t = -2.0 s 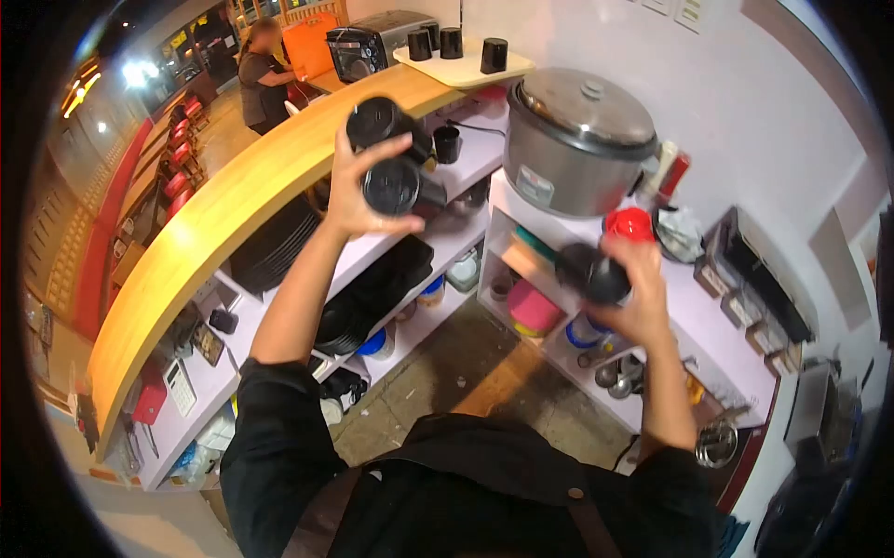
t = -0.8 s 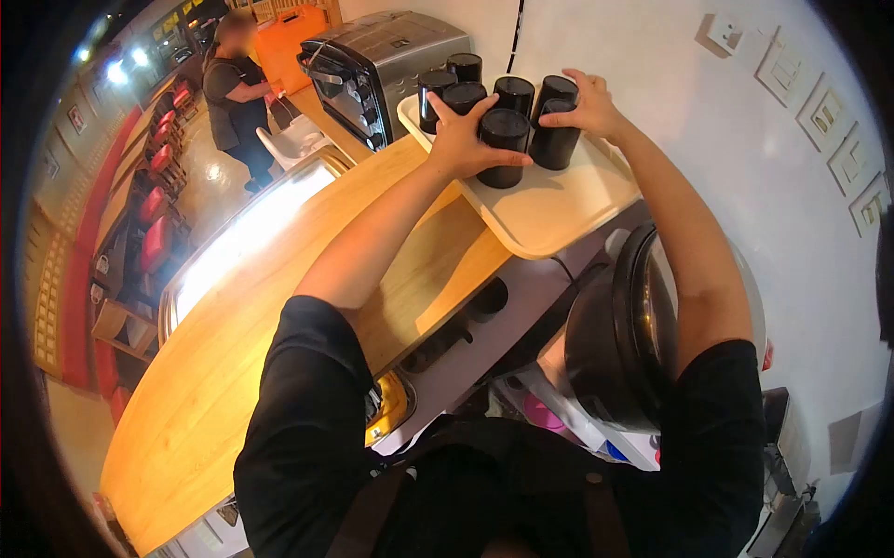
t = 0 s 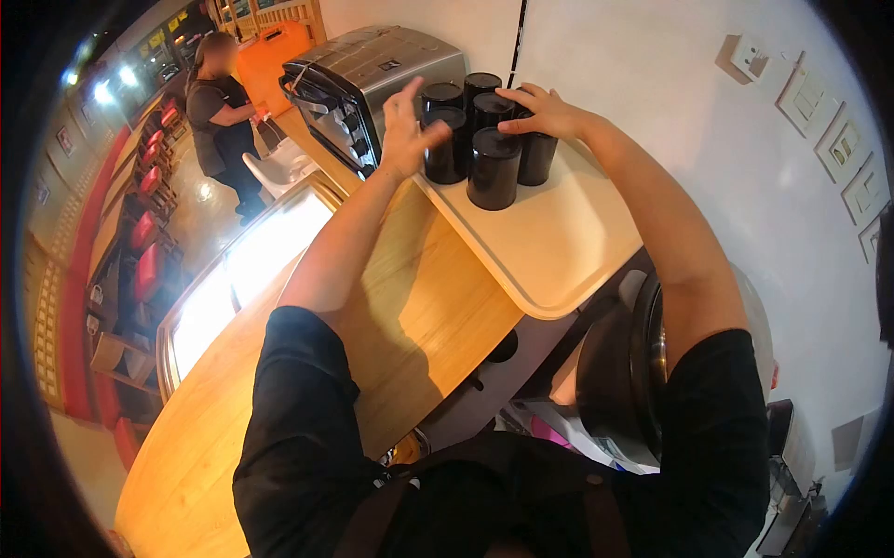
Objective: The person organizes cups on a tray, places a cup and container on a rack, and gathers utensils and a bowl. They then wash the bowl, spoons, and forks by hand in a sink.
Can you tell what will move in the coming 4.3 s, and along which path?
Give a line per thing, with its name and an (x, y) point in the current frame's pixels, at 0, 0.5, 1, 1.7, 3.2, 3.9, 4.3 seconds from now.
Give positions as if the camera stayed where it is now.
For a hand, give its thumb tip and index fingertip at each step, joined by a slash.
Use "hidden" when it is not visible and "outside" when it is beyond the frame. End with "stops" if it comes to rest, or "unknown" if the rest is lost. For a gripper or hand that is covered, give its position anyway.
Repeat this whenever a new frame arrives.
black cup: (444, 145) (440, 158) (423, 158) (416, 123) hidden hidden hidden
black cup: (535, 153) (534, 161) (518, 160) (540, 143) hidden hidden hidden
left hand: (446, 122)/(415, 80) (399, 162)/(400, 133) (427, 156)/(442, 112) (471, 195)/(486, 169) unknown
right hand: (501, 129)/(503, 95) (502, 128)/(499, 91) (491, 132)/(495, 109) (542, 109)/(556, 111) unknown

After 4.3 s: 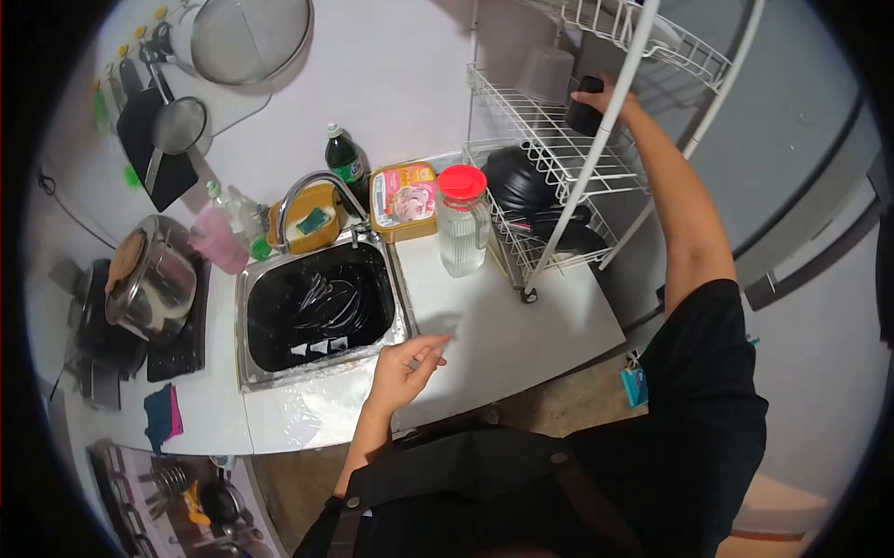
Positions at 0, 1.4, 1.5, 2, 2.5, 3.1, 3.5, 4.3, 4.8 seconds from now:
black cup: (587, 106) (421, 107) (429, 120) (384, 220) (337, 270) (335, 308) (334, 316) (334, 345) (324, 348)
clear plastic container: (545, 75) (555, 74) (580, 87) (625, 126) (787, 133) outside (712, 10) (701, 12) (701, 12)
left hand: (438, 352)/(444, 341) (448, 114)/(398, 62) (458, 127)/(408, 72) (404, 249)/(354, 163) (358, 302)/(302, 222) (355, 339)/(305, 266) (353, 348)/(305, 276) (351, 383)/(306, 302) (341, 382)/(296, 309)
right hand: (571, 100)/(594, 75) (555, 67)/(564, 57) (586, 82)/(598, 66) (628, 113)/(661, 105) (831, 179)/(818, 146) outside outside outside outside

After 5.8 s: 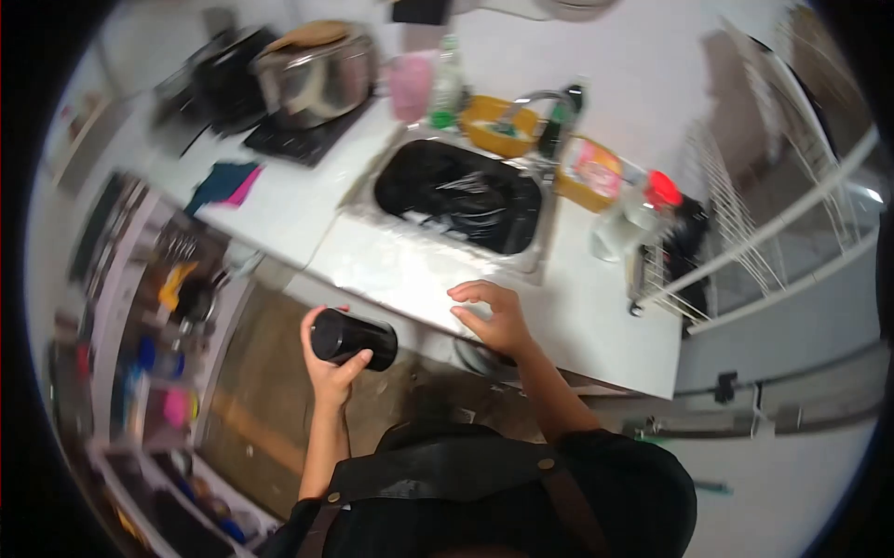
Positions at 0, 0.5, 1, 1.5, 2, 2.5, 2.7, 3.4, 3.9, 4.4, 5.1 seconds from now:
black cup: (353, 340) (284, 422) (421, 383) (452, 375) (448, 372) (437, 358) (442, 345) (372, 355) (199, 441) (139, 492) outside
large black bowl: (687, 226) (687, 226) (680, 216) (675, 211) (683, 194) (688, 199) (693, 229) (717, 298) (603, 307) (178, 370) (178, 543)
left hand: (369, 352)/(324, 307) (292, 433)/(256, 387) (432, 396)/(382, 348) (465, 385)/(415, 339) (462, 381)/(409, 340) (448, 370)/(402, 326) (453, 358)/(412, 309) (386, 370)/(355, 312) (210, 445)/(181, 419) (142, 483)/(131, 489) outside
right hand: (457, 311)/(460, 300) (707, 313)/(706, 321) (663, 234)/(684, 201) (663, 234)/(681, 192) (688, 204)/(687, 179) (708, 219)/(701, 194) (713, 257)/(709, 235) (721, 336)/(743, 309) (528, 349)/(548, 324) (184, 379)/(182, 370) (166, 531)/(169, 530)

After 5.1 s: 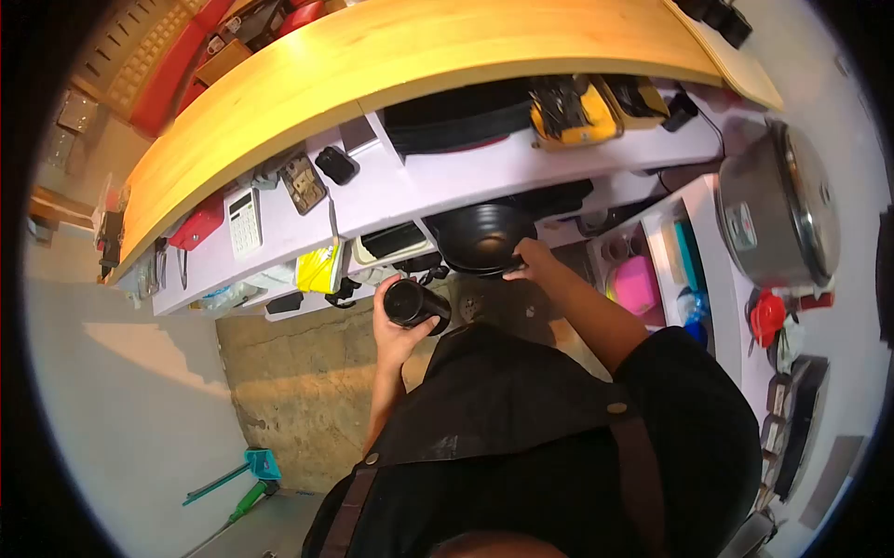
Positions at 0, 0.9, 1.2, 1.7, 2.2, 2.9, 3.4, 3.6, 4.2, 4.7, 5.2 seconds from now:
black cup: (416, 306) (437, 224) (593, 92) (730, 31) (742, 36) hidden hidden hidden hidden hidden hidden
left hand: (437, 320)/(400, 278) (453, 247)/(426, 196) (602, 125)/(576, 52) (743, 39)/(724, 7) (743, 39)/(746, 20) (540, 446)/(545, 442) (460, 519)/(459, 514) outside outside outside outside
right hand: (514, 250)/(513, 247) (490, 210)/(500, 209) (531, 221)/(527, 218) (669, 322)/(668, 328) (587, 380)/(582, 381) (395, 436)/(397, 431) (314, 472)/(316, 471) (316, 522)/(316, 518) outside outside outside

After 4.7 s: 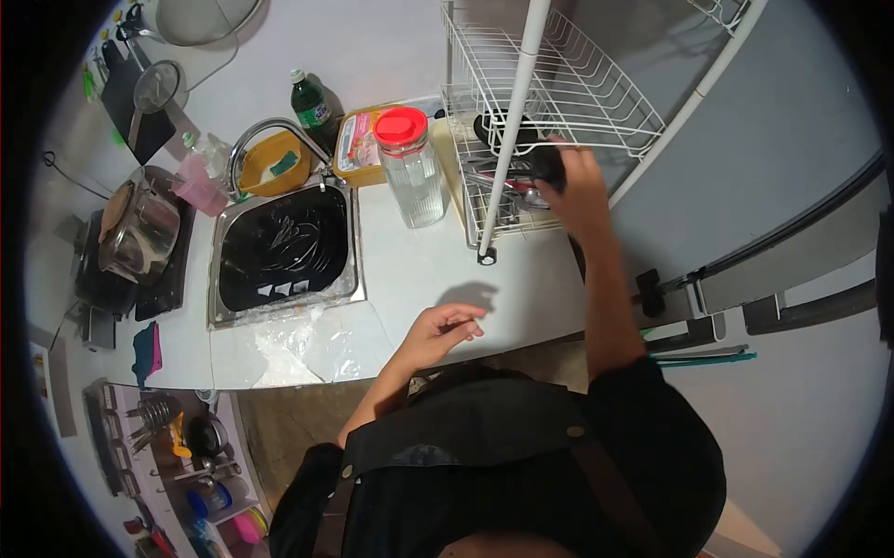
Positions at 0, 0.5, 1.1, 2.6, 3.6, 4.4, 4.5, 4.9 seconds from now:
black boat-shaped dish: (538, 165) (537, 267) (425, 318) (280, 550) outside outside outside outside
small black saucer: (503, 131) (503, 131) (499, 123) hidden outside hidden hidden hidden
left hand: (473, 327)/(484, 314) (503, 266)/(534, 260) (393, 340)/(407, 308) outside/(273, 547) outside outside outside outside
right hand: (547, 182)/(556, 146) (595, 292)/(576, 242) (489, 132)/(493, 124) (226, 385)/(220, 359) outside outside outside outside

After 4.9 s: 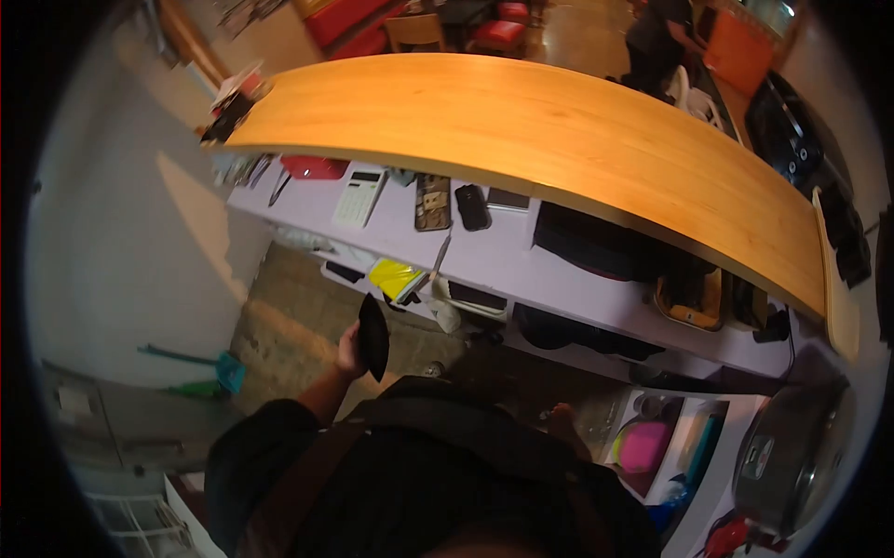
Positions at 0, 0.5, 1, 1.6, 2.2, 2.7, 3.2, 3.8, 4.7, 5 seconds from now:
black boat-shaped dish: (373, 336) (336, 380) (276, 408) (207, 325) (226, 193) (262, 174) (226, 211) hidden hidden hidden
left hand: (354, 320)/(378, 321) (343, 373)/(353, 371) (285, 405)/(280, 392) (219, 332)/(212, 320) (241, 204)/(238, 193) (277, 187)/(274, 175) (261, 295)/(262, 288) (388, 427)/(388, 426) (468, 540)/(471, 537) (414, 539)/(417, 536)
right hand: (560, 397)/(561, 397) (559, 400)/(557, 401) (475, 381)/(479, 387) (323, 315)/(327, 314) (276, 193)/(278, 185) (289, 292)/(291, 284) (272, 452)/(272, 454) (355, 542)/(355, 539) (338, 503)/(339, 501) (221, 518)/(222, 515)

